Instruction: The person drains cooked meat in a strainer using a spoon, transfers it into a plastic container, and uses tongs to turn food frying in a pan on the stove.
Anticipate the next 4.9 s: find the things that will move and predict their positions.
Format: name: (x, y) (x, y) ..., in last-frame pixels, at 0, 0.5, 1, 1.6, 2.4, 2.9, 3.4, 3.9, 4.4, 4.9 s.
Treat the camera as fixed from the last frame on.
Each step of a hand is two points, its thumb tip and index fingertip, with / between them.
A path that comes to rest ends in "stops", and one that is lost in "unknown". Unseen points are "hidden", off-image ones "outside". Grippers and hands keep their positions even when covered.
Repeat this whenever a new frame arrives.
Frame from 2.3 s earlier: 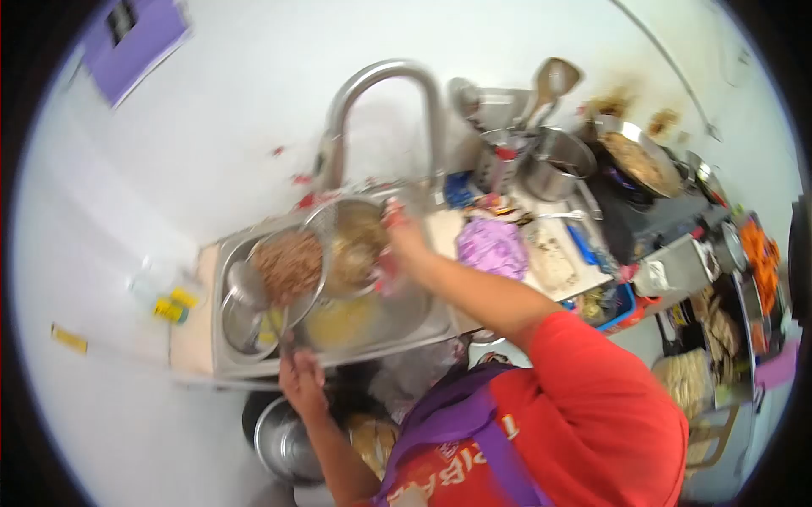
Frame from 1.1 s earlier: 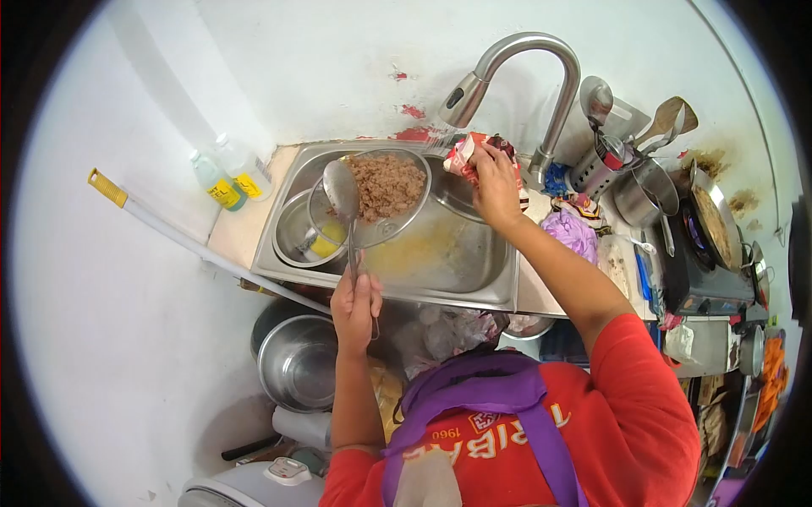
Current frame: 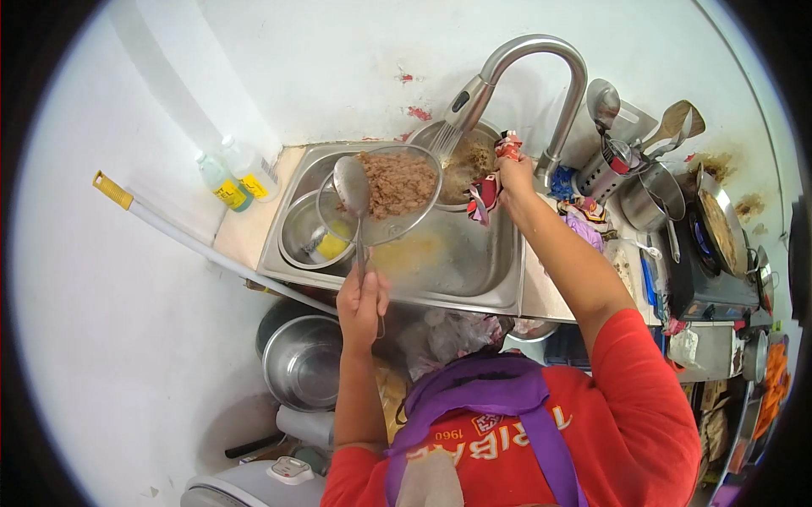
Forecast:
wire mesh strainer: (379, 194) (376, 199) (372, 197) (371, 200) (412, 201) (439, 207) (417, 228) (413, 245) (392, 235) (424, 239)
metal serving spoon: (355, 205) (354, 209) (350, 207) (349, 211) (381, 209) (426, 217) (418, 236) (480, 207) (540, 162) (534, 181)
round steel pot: (459, 162) (459, 191) (460, 190) (451, 210) (465, 212) stops
red patterned cloth: (492, 181) (484, 159) (479, 158) (484, 222) (539, 236) (545, 241) stops
cooked ground meat: (397, 183) (393, 186) (389, 184) (387, 189) (420, 195) (447, 204) (419, 220) (416, 235) (397, 225) (427, 229)
left hand: (370, 274)/(371, 249) (367, 278)/(367, 253) (365, 275)/(364, 250) (363, 275)/(363, 252) (392, 272)/(391, 250) (434, 279)/(431, 262) (437, 301)/(436, 284) (433, 321)/(420, 300) (395, 319)/(383, 290) (423, 323)/(411, 295)
right hand: (495, 162)/(500, 151) (489, 171)/(490, 154) (486, 179)/(480, 162) (488, 201)/(487, 195) (541, 246)/(548, 221) (446, 278)/(443, 257) (427, 296)/(435, 279) (461, 266)/(461, 259) (558, 196)/(555, 192) (563, 206)/(559, 198)

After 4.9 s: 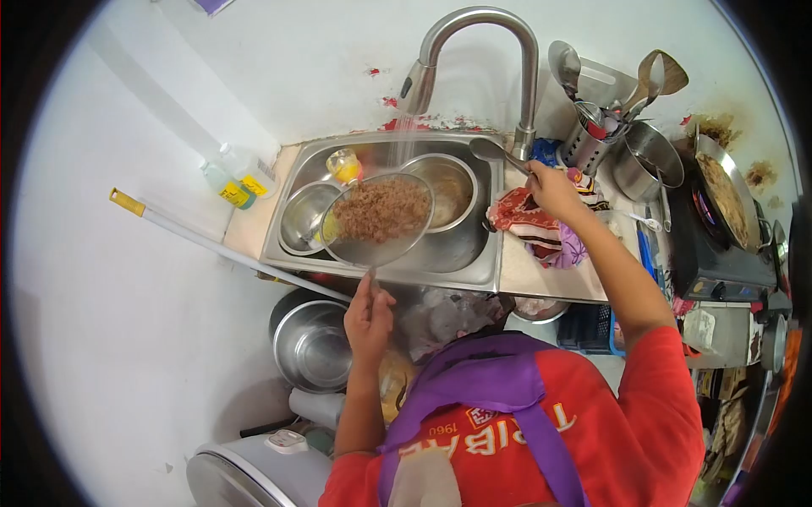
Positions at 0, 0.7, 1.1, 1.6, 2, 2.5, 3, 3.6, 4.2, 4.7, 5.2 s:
wire mesh strainer: (378, 219) (431, 217) (533, 219) (617, 250) (629, 248) (633, 244) (635, 244) (643, 239) stops
metal serving spoon: (500, 155) (563, 215) (642, 244) (640, 257) (626, 275) (639, 260) (625, 272) (626, 268) (617, 255) (630, 262) (621, 277)
cooked ground meat: (381, 209) (422, 212) (520, 212) (597, 249) (606, 246) (610, 246) (612, 246) (617, 245) stops
left hand: (380, 296)/(370, 271) (433, 288)/(423, 264) (502, 297)/(501, 272) (576, 296)/(587, 273) (596, 294)/(605, 271) (603, 282)/(606, 264) (605, 278)/(613, 260) (617, 263)/(622, 247) (624, 262)/(631, 251) stops
right hand: (533, 178)/(530, 169) (589, 247)/(581, 244) (655, 280)/(647, 275) (653, 294)/(655, 283) (651, 306)/(650, 294) (660, 292)/(659, 282) (650, 301)/(647, 289) (650, 296)/(646, 286) (639, 285)/(637, 273) (653, 296)/(651, 283) (648, 309)/(645, 293)

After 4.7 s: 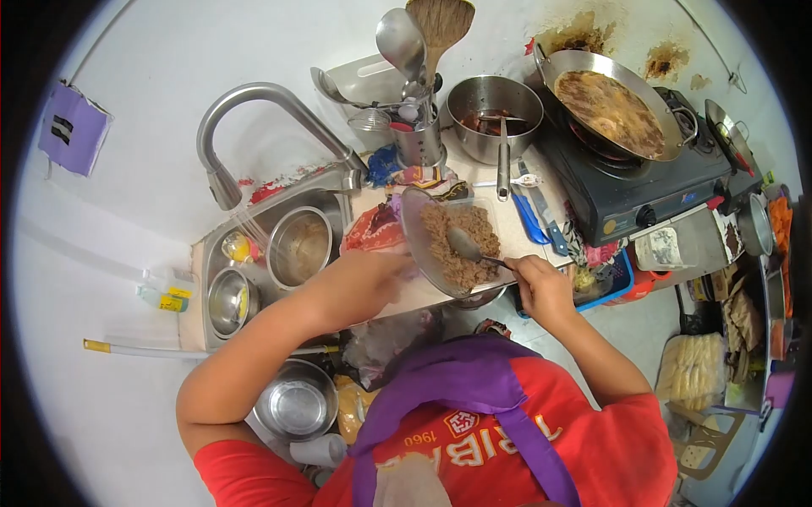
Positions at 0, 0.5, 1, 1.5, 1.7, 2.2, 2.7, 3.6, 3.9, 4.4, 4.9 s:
wire mesh strainer: (436, 242) (432, 242) (430, 241) (427, 242) (431, 242) (421, 245) (420, 244) (416, 234) (428, 236) (427, 234) (434, 226)
metal serving spoon: (475, 252) (460, 276) (461, 268) (475, 258) (463, 254) (470, 253) (473, 239) (476, 257) (457, 239) (475, 231) (475, 244)
left hand: (395, 282)/(418, 261) (390, 283)/(410, 262) (383, 286)/(402, 261) (381, 288)/(402, 264) (384, 288)/(405, 264) (376, 294)/(395, 267) (374, 295)/(392, 267) (372, 291)/(387, 266) (384, 295)/(401, 267) (375, 295)/(403, 268) (381, 283)/(405, 261)
right hand: (521, 276)/(511, 264) (515, 296)/(500, 281) (519, 295)/(505, 277) (524, 279)/(511, 269) (513, 280)/(500, 265) (514, 277)/(504, 265) (511, 262)/(506, 250) (520, 273)/(513, 264) (502, 265)/(494, 251) (510, 254)/(506, 242) (514, 267)/(507, 254)

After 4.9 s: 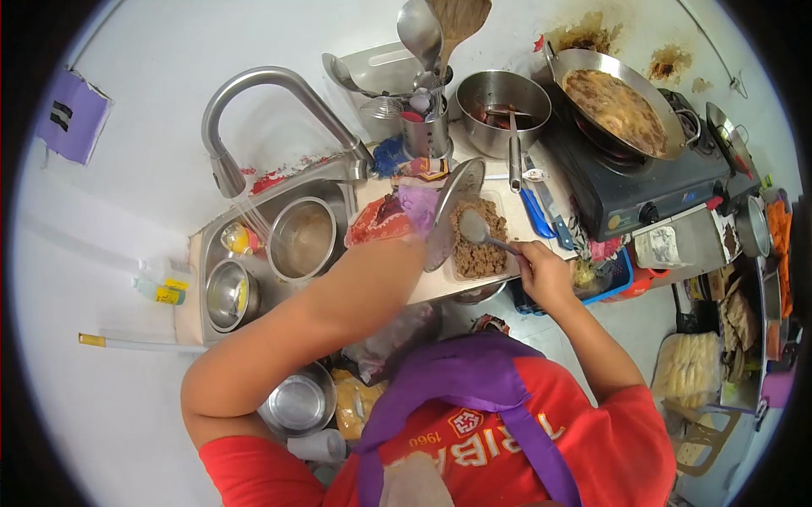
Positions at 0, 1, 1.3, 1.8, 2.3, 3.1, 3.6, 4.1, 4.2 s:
wire mesh strainer: (453, 213) (467, 197) (459, 200) (444, 189) (418, 191) (401, 198) (299, 222) (263, 254) (261, 251)
metal serving spoon: (485, 236) (494, 215) (492, 231) (508, 223) (489, 243) (524, 211) (500, 228) (491, 223) (490, 223)
left hand: (399, 271)/(423, 248) (400, 283)/(434, 237) (392, 286)/(421, 241) (388, 298)/(406, 242) (381, 284)/(389, 250) (379, 290)/(381, 256) (317, 283)/(309, 266) (288, 289)/(280, 280) (290, 291)/(282, 279)
right hand: (523, 259)/(517, 246) (532, 241)/(526, 230) (532, 256)/(527, 241) (540, 253)/(538, 240) (534, 259)/(523, 249) (560, 245)/(554, 233) (541, 253)/(535, 242) (534, 249)/(529, 239) (534, 249)/(528, 238)

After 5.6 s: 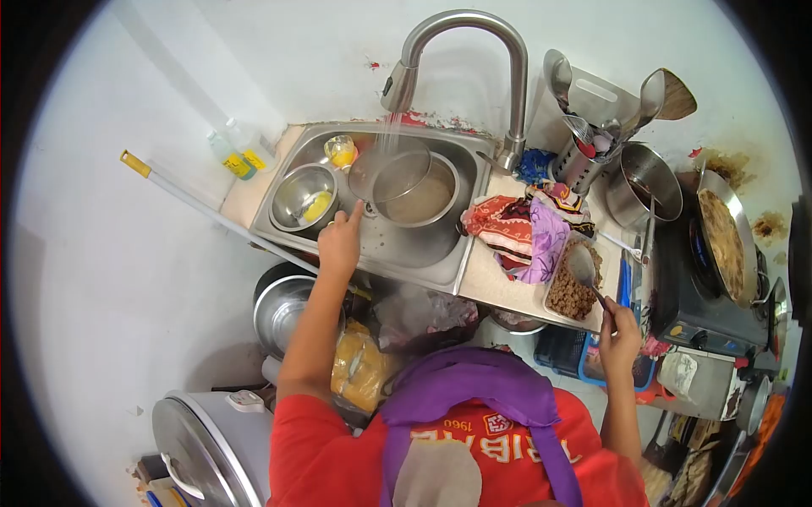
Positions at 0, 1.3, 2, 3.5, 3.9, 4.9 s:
wire mesh strainer: (390, 170) (349, 186) (432, 184) (662, 182) (659, 185) (666, 188)
metal serving spoon: (587, 276) (579, 272) (595, 286) (608, 289) (613, 295) (621, 317)
left hand: (352, 228)/(359, 203) (342, 256)/(340, 236) (374, 276)/(390, 248) (660, 215)/(664, 183) (646, 229)/(632, 179) (651, 200)/(649, 191)
right hand: (611, 314)/(610, 301) (604, 308)/(602, 295) (613, 329)/(615, 315) (626, 336)/(625, 319) (631, 342)/(630, 328) (632, 359)/(634, 346)

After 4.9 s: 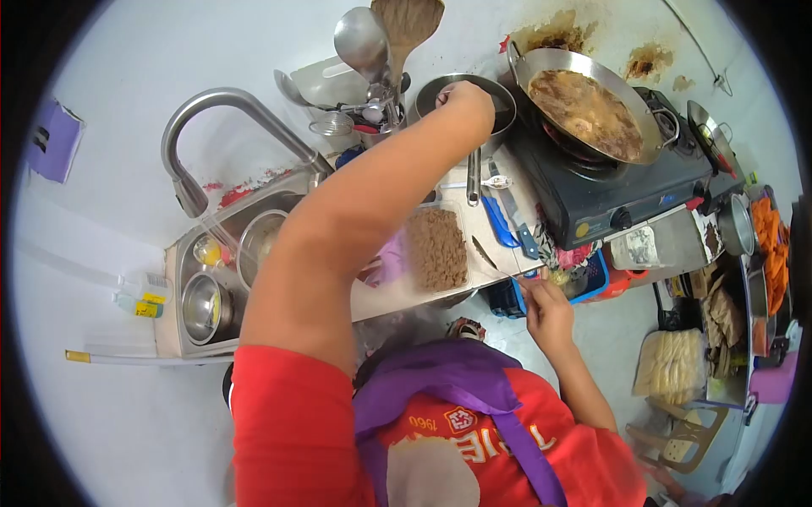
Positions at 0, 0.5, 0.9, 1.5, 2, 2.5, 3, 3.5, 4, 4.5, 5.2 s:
wire mesh strainer: (482, 101) (466, 112) (466, 112) (466, 112) (466, 112) (466, 112) (466, 112) (466, 112) (466, 112) hidden hidden
metal serving spoon: (492, 262) (460, 243) (463, 237) (405, 255) (364, 275) (354, 289) (330, 300) (307, 338) (330, 381) (378, 489) outside
clear rectangular plastic container: (438, 250) (438, 250) (438, 250) (438, 250) (438, 250) (438, 250) (433, 253) (436, 244) (417, 265) (315, 441) outside
cooked ground meat: (438, 250) (438, 250) (438, 250) (438, 250) (438, 250) (438, 250) (432, 253) (435, 244) (417, 266) (315, 443) outside
left hand: (464, 127)/(460, 119) (425, 182)/(425, 153) (410, 297)/(405, 283) (429, 277)/(443, 273) (383, 294)/(393, 290) (364, 311)/(377, 306) (342, 323)/(354, 316) (326, 349)/(334, 340) (351, 386)/(354, 376) (406, 497)/(405, 486) outside/(439, 502)
right hand: (534, 295)/(526, 282) (507, 275)/(496, 261) (507, 264)/(498, 255) (439, 296)/(443, 268) (482, 249)/(480, 246) (465, 253)/(465, 241) (465, 267)/(467, 264) (468, 259)/(458, 242) (463, 273)/(442, 255) (336, 459)/(319, 443) outside

